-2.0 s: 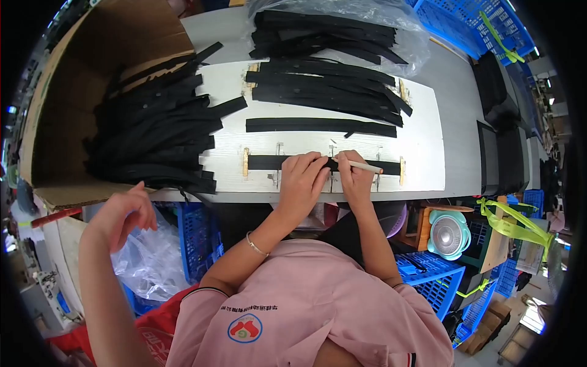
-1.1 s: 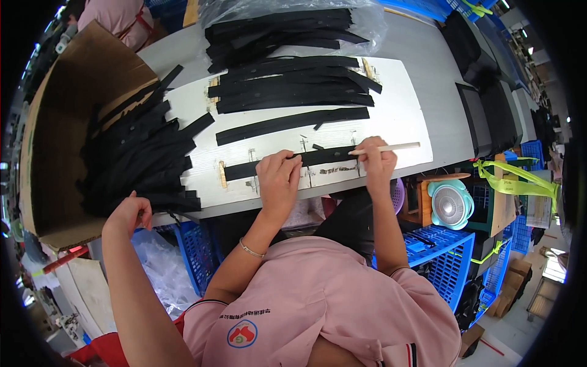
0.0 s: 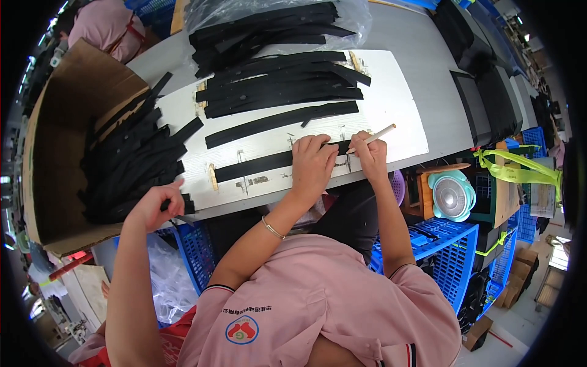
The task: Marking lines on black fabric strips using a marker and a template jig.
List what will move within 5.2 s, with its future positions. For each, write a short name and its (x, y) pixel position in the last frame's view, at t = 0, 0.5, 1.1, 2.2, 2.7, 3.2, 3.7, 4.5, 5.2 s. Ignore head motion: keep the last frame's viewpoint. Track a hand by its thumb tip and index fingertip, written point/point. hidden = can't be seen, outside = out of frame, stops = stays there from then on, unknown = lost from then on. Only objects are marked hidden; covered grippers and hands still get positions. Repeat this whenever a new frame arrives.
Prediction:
white marking pencil: (371, 139) (387, 140) (389, 139) (350, 177) (372, 172) (291, 160) (277, 161) (258, 196) (325, 152)
black fabric strip: (292, 159) (289, 153) (277, 124) stops
black fabric strip: hidden hidden (163, 141) (277, 162) (299, 156) stops
left hand: (335, 154)/(335, 148) (318, 171)/(313, 149) (197, 136)/(193, 117) (285, 180)/(277, 158) (255, 192)/(236, 171) (259, 190)/(238, 170) (260, 191)/(238, 171) (253, 196)/(235, 173) (252, 193)/(233, 171)
right hand: (355, 139)/(352, 146) (372, 133)/(364, 143) (374, 130)/(365, 139) (342, 166)/(342, 147) (366, 158)/(366, 142) (266, 160)/(260, 157) (254, 161)/(254, 161) (235, 204)/(237, 204) (304, 147)/(303, 152)

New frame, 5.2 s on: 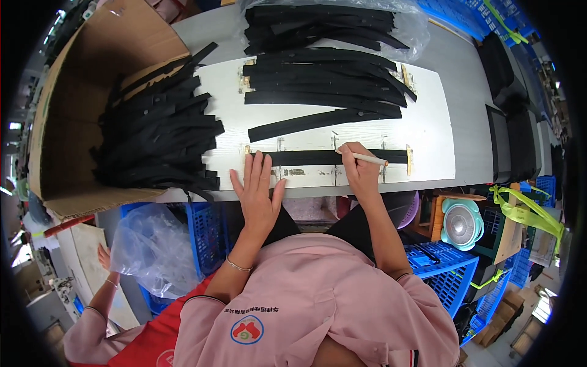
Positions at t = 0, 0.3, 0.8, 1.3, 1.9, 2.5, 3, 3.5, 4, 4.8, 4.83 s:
white marking pencil: (363, 157) (365, 156) (368, 158) (384, 161) (410, 153) (407, 153) (423, 157) (425, 157) (422, 155) (406, 175) (399, 180)
black fabric strip: (330, 157) (328, 158) (328, 157) (331, 157) (330, 158) (326, 155) (326, 139) (322, 120) stops
black fabric strip: hidden hidden hidden hidden hidden hidden hidden hidden (165, 166) (272, 155) (274, 154)
left hand: (281, 182)/(267, 156) (329, 171)/(327, 155) (328, 164)/(329, 158) (327, 164)/(327, 158) (373, 163)/(376, 156) (371, 159)/(371, 154) (342, 156)/(337, 132) (219, 185)/(212, 157) (197, 158)/(192, 144) (323, 166)/(325, 153) (326, 167)/(329, 153)
right hand: (344, 148)/(341, 152) (345, 147)/(342, 152) (348, 149)/(344, 154) (363, 157)/(357, 166) (395, 145)/(387, 149) (394, 149)/(387, 156) (414, 147)/(404, 154) (413, 146)/(403, 150) (410, 146)/(400, 150) (393, 151)/(388, 139) (383, 156)/(381, 143)

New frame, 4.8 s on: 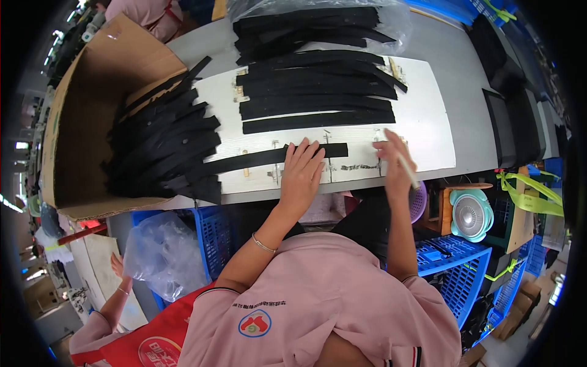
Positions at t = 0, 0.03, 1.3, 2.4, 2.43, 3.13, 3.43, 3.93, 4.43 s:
white marking pencil: (405, 167) (397, 173) (407, 180) (323, 245) (330, 232) (310, 145) (308, 148) (310, 155) (366, 149)
black fabric strip: (271, 157) (273, 156) (332, 151) (325, 139) (326, 141) (338, 151) (336, 153) (338, 156) (331, 157)
left hand: (321, 165)/(322, 151) (324, 166)/(326, 151) (285, 180)/(268, 160) (279, 171)/(263, 155) (279, 171)/(263, 155) (288, 178)/(274, 158) (288, 179)/(275, 158) (289, 180)/(276, 160) (284, 181)/(273, 162)
right hand: (389, 145)/(383, 133) (379, 150)/(376, 138) (403, 163)/(404, 149) (293, 231)/(282, 233) (302, 219)/(292, 216) (289, 147)/(289, 149) (288, 149)/(289, 151) (289, 157)/(290, 161) (345, 144)/(342, 149)

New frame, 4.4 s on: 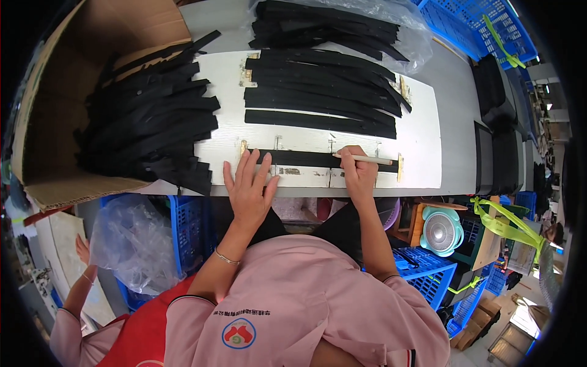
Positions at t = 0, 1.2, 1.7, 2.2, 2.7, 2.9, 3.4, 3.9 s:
white marking pencil: (364, 159) (362, 160) (406, 161) (398, 161) (393, 160) (404, 163) (412, 164) (410, 163)
black fabric strip: (323, 160) (328, 160) (322, 158) (320, 161) (318, 157) (325, 157) (317, 113) (320, 113)
left hand: (275, 178)/(268, 158) (323, 166)/(325, 160) (326, 164)/(328, 158) (368, 169)/(368, 162) (366, 166)/(367, 160) (366, 169)/(370, 157) (334, 117)/(337, 90) (183, 123)/(175, 111)
right hand: (345, 151)/(340, 155) (344, 159)/(341, 166) (390, 156)/(381, 160) (383, 155)/(377, 158) (379, 158)/(375, 162) (386, 162)/(380, 167) (399, 155)/(391, 158) (396, 154)/(388, 158)

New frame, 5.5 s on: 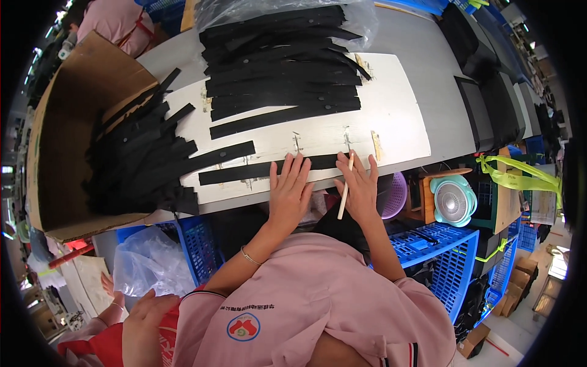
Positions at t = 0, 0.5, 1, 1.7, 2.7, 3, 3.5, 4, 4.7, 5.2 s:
white marking pencil: (346, 186) (375, 175) (376, 175) (281, 154) (285, 159) (335, 148) (330, 151) (329, 152) (379, 142) (375, 142)
black fabric strip: (273, 169) (298, 159) (299, 159) (303, 159) (304, 159) (302, 159) (297, 159) stops
left hand: (310, 184)/(310, 163) (274, 188)/(256, 165) (257, 183)/(244, 166) (249, 177)/(245, 167) (248, 177)/(244, 168) unknown
right hand: (337, 181)/(340, 163) (366, 167)/(368, 150) (367, 164)/(369, 147) (259, 156)/(256, 158) (265, 165)/(265, 171) (315, 144)/(309, 151) (311, 147)/(308, 150) (309, 151)/(308, 159) (363, 137)/(356, 145) (360, 137)/(353, 144)

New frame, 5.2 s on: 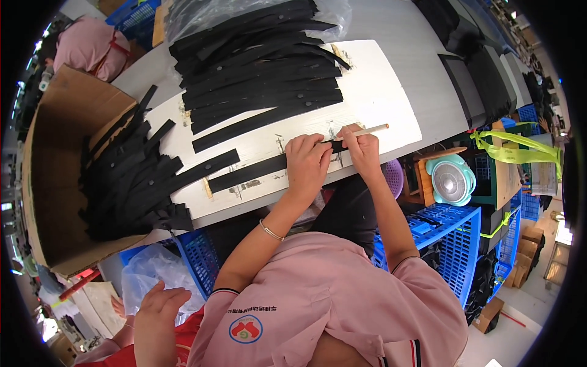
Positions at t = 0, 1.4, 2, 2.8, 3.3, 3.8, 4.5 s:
white marking pencil: (361, 132) (333, 122) (345, 181) (348, 167) (266, 158) (262, 160) (321, 139)
black fabric strip: (283, 162) (266, 125) (268, 115) stops
black fabric strip: (178, 182) (186, 175) (254, 167) (277, 161) (273, 164) (272, 162) (277, 161)
left hand: (330, 153)/(329, 146) (227, 163)/(221, 155) (288, 174)/(283, 155) (243, 191)/(227, 176) (242, 189)/(229, 176) (243, 193)/(228, 176) (241, 194)/(227, 177)
right hand: (345, 130)/(339, 137) (316, 116)/(329, 107) (330, 167)/(330, 151) (320, 152)/(311, 143) (244, 162)/(243, 165) (240, 170)/(244, 173) (298, 141)/(294, 148)

